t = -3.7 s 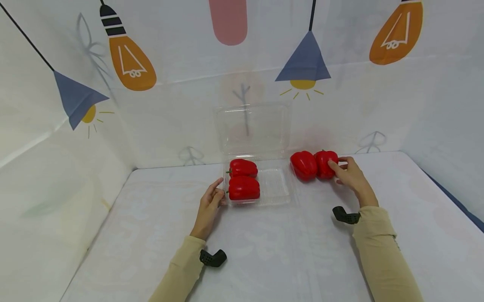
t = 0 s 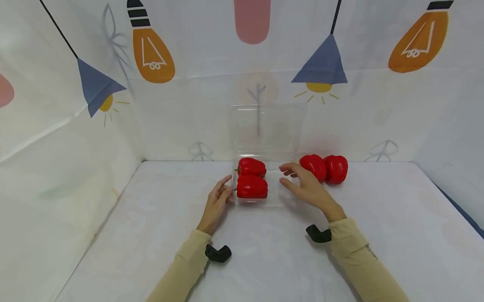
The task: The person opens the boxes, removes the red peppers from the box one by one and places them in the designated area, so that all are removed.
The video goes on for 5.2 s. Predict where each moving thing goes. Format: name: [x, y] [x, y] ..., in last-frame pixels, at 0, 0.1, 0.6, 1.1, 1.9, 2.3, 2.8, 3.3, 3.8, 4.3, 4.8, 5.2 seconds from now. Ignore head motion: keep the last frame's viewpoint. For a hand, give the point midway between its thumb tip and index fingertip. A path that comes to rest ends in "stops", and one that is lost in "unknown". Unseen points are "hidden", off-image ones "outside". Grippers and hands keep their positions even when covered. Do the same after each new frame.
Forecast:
right hand: [281, 178] [278, 179] [270, 184] [263, 186] [261, 187] [259, 188] [258, 187] [259, 184] [260, 182] [262, 183] [266, 181] [267, 180]

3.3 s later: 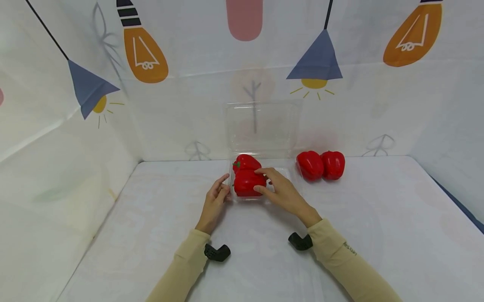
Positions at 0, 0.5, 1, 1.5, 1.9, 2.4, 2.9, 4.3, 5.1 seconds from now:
red bell pepper: [250, 184] [250, 183] [251, 183] [255, 181] [257, 181] [261, 177] [270, 172] [289, 166] [304, 165]
right hand: [256, 183] [256, 181] [258, 182] [263, 179] [263, 179] [267, 177] [275, 173] [293, 163] [307, 161]

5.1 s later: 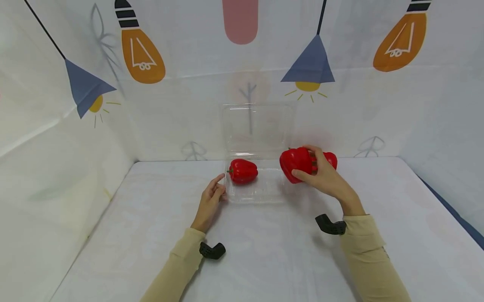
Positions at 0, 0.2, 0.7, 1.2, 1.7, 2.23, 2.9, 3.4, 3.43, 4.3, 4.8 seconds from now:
red bell pepper: [297, 165] [300, 166] [304, 168] [308, 170] [311, 173] [313, 176] [315, 183] [316, 188] stops
right hand: [301, 161] [306, 162] [309, 164] [312, 167] [314, 169] [315, 174] [318, 180] [319, 185] stops

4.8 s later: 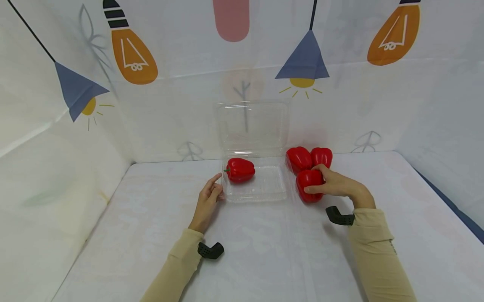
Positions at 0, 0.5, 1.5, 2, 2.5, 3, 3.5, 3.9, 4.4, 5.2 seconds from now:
right hand: [313, 182] [312, 181] [316, 171] [312, 164] [299, 162] [279, 170] [268, 174] [259, 176] [247, 173] [237, 169]

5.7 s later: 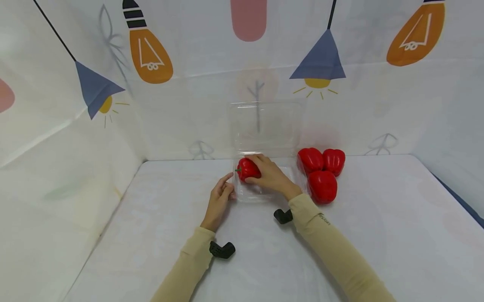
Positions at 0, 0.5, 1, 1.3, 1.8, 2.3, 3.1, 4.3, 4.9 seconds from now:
red bell pepper: [251, 169] [252, 171] [253, 169] [257, 169] [262, 169] [266, 168] [273, 167] [286, 166] [295, 164]
right hand: [245, 169] [246, 169] [247, 169] [252, 167] [259, 168] [263, 168] [272, 167] [289, 164] [300, 162]

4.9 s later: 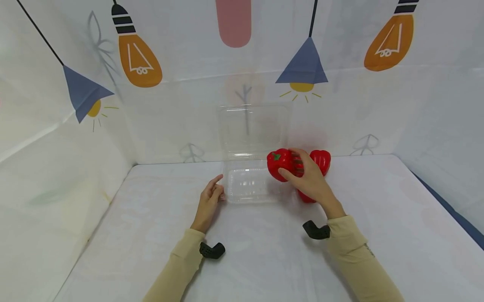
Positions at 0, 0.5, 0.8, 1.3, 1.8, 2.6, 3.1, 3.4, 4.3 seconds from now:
red bell pepper: [282, 164] [291, 164] [295, 164] [302, 163] [307, 164] [322, 165] [329, 166] [333, 168] [337, 173]
right hand: [286, 162] [297, 159] [302, 158] [308, 158] [314, 157] [332, 155] [340, 156] [343, 157] [345, 162]

